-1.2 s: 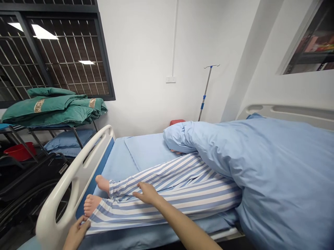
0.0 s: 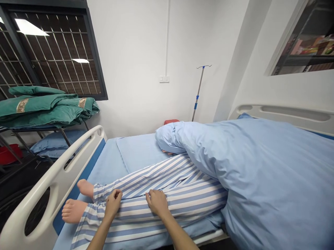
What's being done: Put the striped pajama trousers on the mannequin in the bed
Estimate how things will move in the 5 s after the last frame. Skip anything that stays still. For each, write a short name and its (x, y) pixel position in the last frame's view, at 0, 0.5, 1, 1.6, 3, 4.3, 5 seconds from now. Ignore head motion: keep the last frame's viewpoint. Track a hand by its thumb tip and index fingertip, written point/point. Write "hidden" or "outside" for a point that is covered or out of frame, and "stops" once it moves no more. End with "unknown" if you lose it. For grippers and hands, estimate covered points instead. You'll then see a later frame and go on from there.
blue and white striped pajama trousers: (159, 193) (158, 193) (158, 192) (158, 192) (154, 186) (157, 189) (159, 188)
left hand: (121, 193)/(121, 197) (117, 199)/(118, 201) (118, 200)/(119, 201) (118, 174)/(116, 180) (120, 170)/(119, 176) (126, 168)/(126, 174) (129, 168)/(128, 173)
right hand: (147, 193)/(149, 196) (148, 193)/(149, 196) (137, 192)/(136, 191) (131, 195)/(132, 195) (122, 168)/(121, 176) (128, 164)/(126, 172) (132, 163)/(132, 170)

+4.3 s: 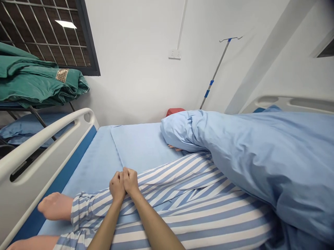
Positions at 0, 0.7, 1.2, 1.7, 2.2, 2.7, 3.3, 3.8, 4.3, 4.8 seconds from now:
blue and white striped pajama trousers: (170, 208) (172, 205) (172, 204) (171, 203) (173, 203) (176, 200) (180, 200) (183, 201) (186, 199) (191, 196)
left hand: (123, 172)/(123, 180) (127, 172)/(126, 179) (132, 168)/(134, 175) (138, 166)/(138, 173) (143, 166)/(144, 173) (152, 162)/(153, 169) (164, 160)/(165, 167) (170, 158)/(170, 166) (178, 154)/(179, 161) (185, 149)/(186, 156)
right hand: (125, 167)/(123, 178) (133, 165)/(132, 176) (135, 163)/(134, 174) (142, 162)/(141, 172) (148, 157)/(148, 167) (155, 156)/(154, 166) (170, 152)/(170, 162) (179, 150)/(179, 160) (181, 148)/(182, 157) (189, 146)/(188, 155)

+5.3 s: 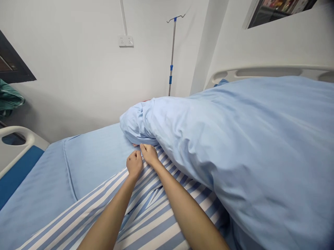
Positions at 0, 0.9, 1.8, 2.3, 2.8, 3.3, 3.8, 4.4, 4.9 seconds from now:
blue and white striped pajama trousers: (138, 210) (141, 210) (119, 229) (94, 245) (94, 243) (101, 237) (111, 230) (112, 228) (114, 223)
left hand: (138, 152)/(141, 159) (140, 152)/(142, 159) (27, 233)/(30, 243) (27, 233)/(37, 233) (15, 222)/(18, 234) (29, 222)/(37, 228) (41, 217)/(44, 227) (57, 201)/(65, 206) (64, 192)/(69, 200)
right hand: (141, 145)/(139, 151) (148, 140)/(145, 147) (141, 148)/(142, 153) outside (18, 223)/(20, 240) (24, 219)/(25, 235) (49, 201)/(54, 216) (55, 196)/(58, 208) (74, 187)/(79, 199)

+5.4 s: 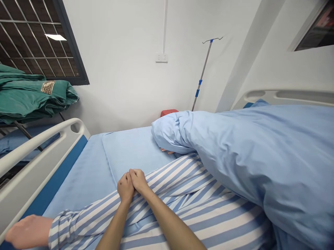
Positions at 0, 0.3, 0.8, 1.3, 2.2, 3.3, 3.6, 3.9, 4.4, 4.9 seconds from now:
blue and white striped pajama trousers: (159, 209) (160, 207) (163, 206) (166, 207) (171, 209) (179, 204) (180, 205) (181, 203) (180, 208) (168, 211)
left hand: (128, 173)/(132, 179) (130, 174)/(132, 181) (141, 166)/(144, 174) (143, 169)/(145, 177) (158, 163)/(161, 170) (171, 149)/(175, 153) (177, 153)/(179, 159) (180, 149)/(183, 154) (182, 153)/(185, 158) (138, 187)/(139, 201)
right hand: (130, 169)/(132, 178) (140, 167)/(143, 177) (145, 164)/(144, 174) (152, 162)/(155, 171) (163, 159)/(167, 166) (177, 147)/(175, 155) (181, 148)/(178, 154) (184, 146)/(181, 152) stops

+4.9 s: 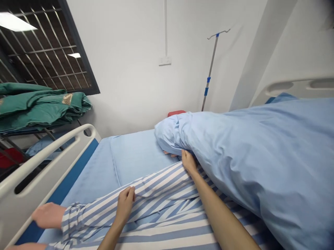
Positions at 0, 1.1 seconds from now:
blue and white striped pajama trousers: (162, 212) (144, 211)
left hand: (134, 186)/(134, 199) (94, 184)/(96, 191)
right hand: (183, 150)/(179, 153) (99, 184)/(98, 195)

